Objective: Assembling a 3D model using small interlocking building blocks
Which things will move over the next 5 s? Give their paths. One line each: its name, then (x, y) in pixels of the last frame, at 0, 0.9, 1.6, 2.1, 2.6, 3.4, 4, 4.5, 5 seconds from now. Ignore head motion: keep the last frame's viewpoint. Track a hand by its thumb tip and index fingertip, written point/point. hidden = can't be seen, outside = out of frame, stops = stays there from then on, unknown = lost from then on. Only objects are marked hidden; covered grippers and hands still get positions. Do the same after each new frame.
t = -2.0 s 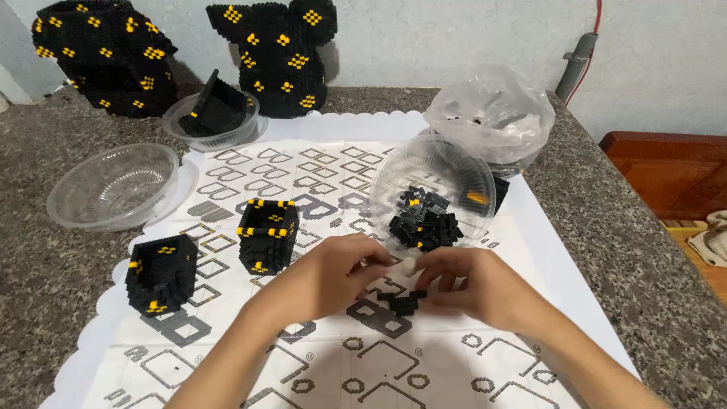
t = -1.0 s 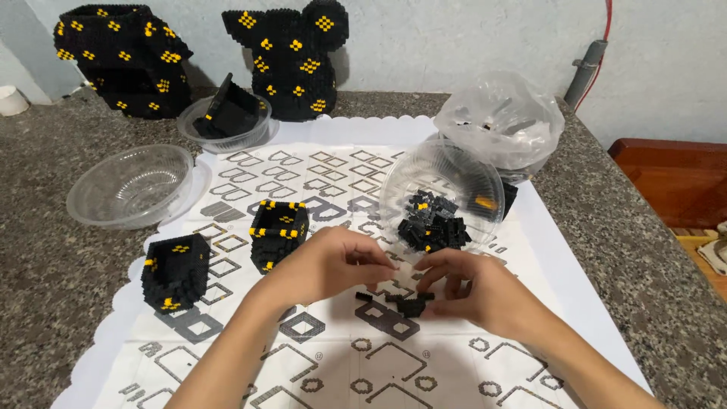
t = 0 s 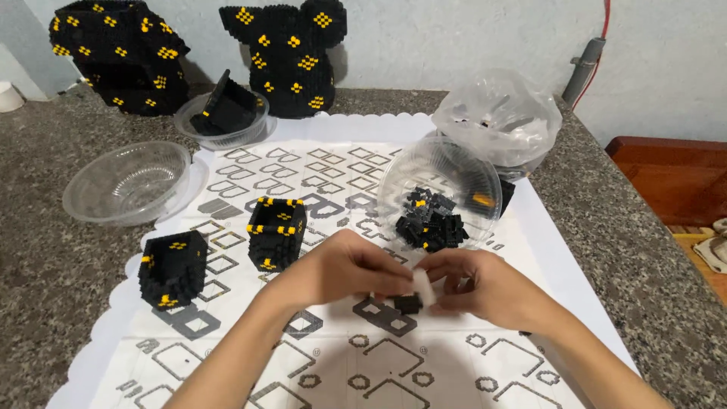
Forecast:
small white plastic hammer: (424, 287) (424, 287) (424, 282) (424, 287) (404, 292) (402, 292) (386, 270) (385, 274) (387, 278)
left hand: (407, 289)/(413, 282) (418, 290)/(420, 289) (417, 285)/(418, 287) (414, 290)/(416, 290) (393, 298)/(396, 291) (398, 298)/(397, 292) (370, 268)/(380, 272) (366, 299)/(370, 286) (360, 292)/(379, 292)
right hand: (427, 311)/(415, 275) (431, 312)/(416, 278) (427, 314)/(418, 282) (429, 314)/(415, 278) (427, 313)/(413, 280) (428, 310)/(413, 283) (432, 307)/(420, 280) (435, 297)/(418, 271) (434, 296)/(417, 270)

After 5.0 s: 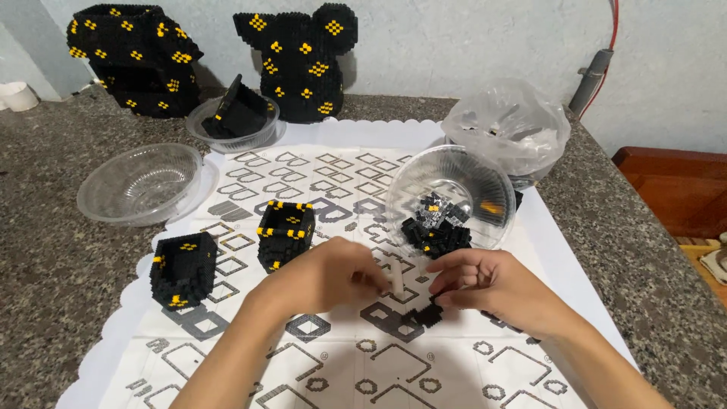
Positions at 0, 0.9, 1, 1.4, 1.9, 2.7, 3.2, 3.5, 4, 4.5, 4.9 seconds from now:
left hand: (369, 294)/(387, 295) (415, 279)/(419, 271) (419, 282)/(419, 275) (430, 300)/(426, 291) (425, 295)/(429, 280) (424, 282)/(435, 273) (422, 282)/(430, 276) (422, 284)/(428, 283) stops
right hand: (443, 301)/(425, 274) (441, 300)/(427, 262) (443, 295)/(432, 260) (440, 293)/(433, 260) (438, 294)/(431, 262) (436, 300)/(427, 280) (437, 297)/(426, 277) stops

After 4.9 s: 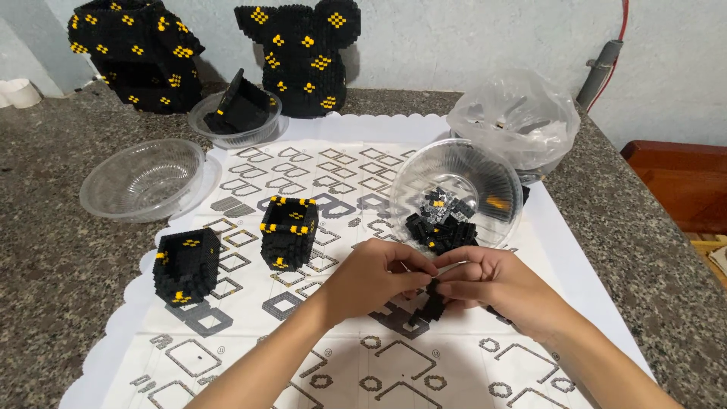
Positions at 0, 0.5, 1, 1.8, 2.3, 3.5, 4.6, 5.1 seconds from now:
small white plastic hammer: hidden hidden hidden hidden hidden (410, 261) (437, 260) (430, 283)
left hand: (425, 279)/(433, 278) (426, 278)/(432, 276) (424, 277)/(431, 277) (421, 283)/(431, 280) (422, 281)/(431, 280) (401, 261)/(391, 280) (423, 267)/(427, 266) (417, 287)/(419, 284)
right hand: (439, 290)/(428, 269) (438, 290)/(427, 268) (439, 292)/(428, 268) (436, 294)/(427, 272) (436, 295)/(427, 273) (430, 314)/(420, 267) stops

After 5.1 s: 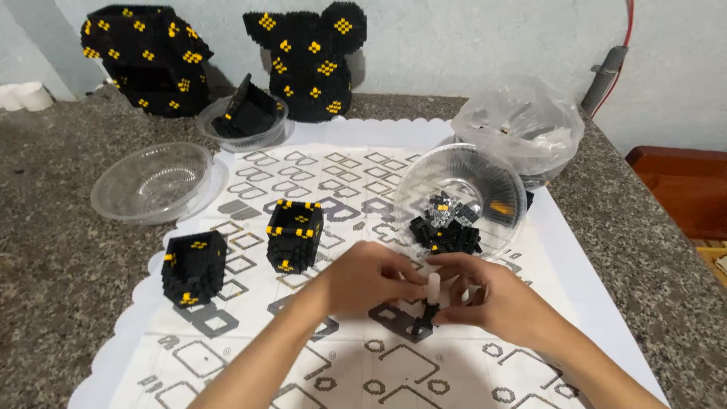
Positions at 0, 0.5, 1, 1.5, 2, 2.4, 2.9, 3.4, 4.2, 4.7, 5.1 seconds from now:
small white plastic hammer: (433, 287) (432, 280) (419, 275) (431, 281) (436, 268) (440, 261) (427, 278) (428, 267) (390, 258) hidden hidden
small stepped black block assembly: (428, 312) (427, 309) (426, 308) (427, 310) (428, 308) (425, 306) (426, 308) (427, 306) (427, 306) (431, 297) (431, 281)
left hand: (420, 290)/(423, 288) (420, 284)/(422, 282) (410, 280)/(412, 275) (426, 285)/(426, 282) (423, 275)/(428, 266) (425, 270)/(431, 261) (417, 282)/(423, 281) (418, 272)/(423, 267) (378, 262)/(382, 255) (399, 263)/(402, 266) (424, 272)/(419, 279)
right hand: (435, 320)/(427, 266) (433, 319)/(426, 266) (435, 320)/(425, 264) (435, 318)/(425, 267) (434, 317)/(427, 274) (432, 316)/(431, 285) (434, 317)/(426, 271) (434, 319)/(424, 271) (434, 321)/(423, 271) (428, 307)/(433, 288) (442, 275)/(440, 274)

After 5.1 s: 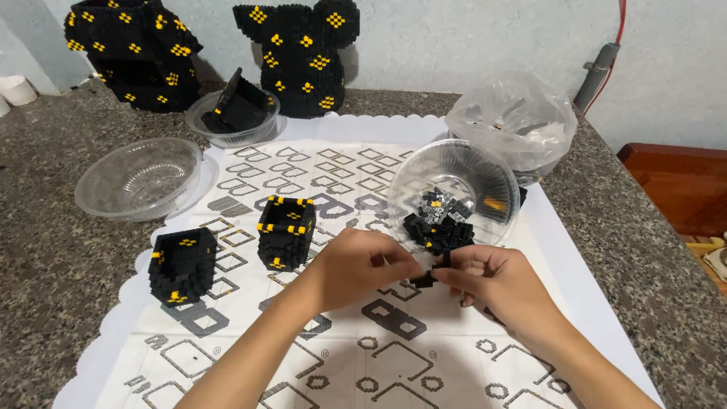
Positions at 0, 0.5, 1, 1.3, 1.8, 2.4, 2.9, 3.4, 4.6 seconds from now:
small stepped black block assembly: (426, 278) (425, 273) (425, 295) (425, 296) (425, 296) (428, 297) (430, 297) (428, 294) (445, 315)
tiny black building block: hidden hidden hidden hidden hidden hidden hidden (444, 248) (436, 275)
left hand: (419, 269)/(414, 276) (409, 269)/(412, 269) (410, 289)/(411, 279) (409, 291)/(410, 281) (408, 289)/(411, 290) (411, 290)/(413, 283) (412, 291)/(414, 282) (410, 291)/(413, 280) (433, 278)/(434, 269)
right hand: (437, 272)/(435, 271) (443, 271)/(441, 262) (461, 253)/(460, 243) (471, 248)/(464, 234) (459, 262)/(450, 224) (446, 253)/(433, 235) (450, 255)/(437, 242) (452, 256)/(446, 245) (441, 288)/(426, 282)

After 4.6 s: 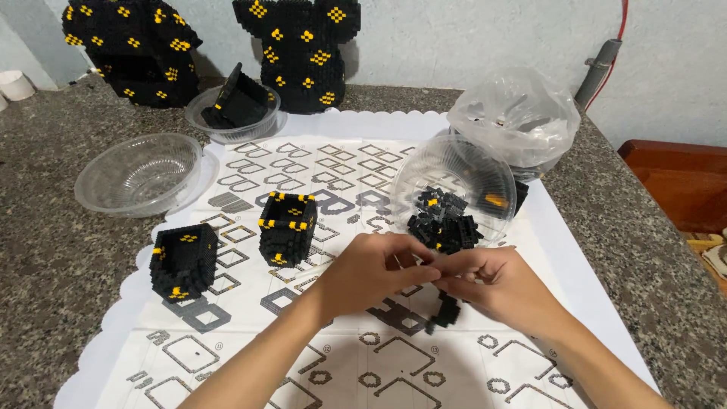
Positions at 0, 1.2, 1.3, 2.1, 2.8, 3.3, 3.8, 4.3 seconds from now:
tiny black building block: (437, 270) (428, 275) (428, 273) (433, 276) (433, 273) (433, 275) (434, 276) (418, 284)
left hand: (434, 274)/(435, 264) (418, 271)/(423, 269) (419, 269)/(425, 267) (423, 272)/(427, 271) (424, 270)/(428, 269) (424, 272)/(429, 272) (426, 271)/(433, 273) (404, 272)/(410, 262)
right hand: (442, 283)/(427, 277) (439, 284)/(433, 256) (439, 283)/(432, 255) (448, 286)/(436, 253) (445, 283)/(436, 250) (443, 285)/(437, 252) (445, 286)/(437, 250) (443, 291)/(431, 265)

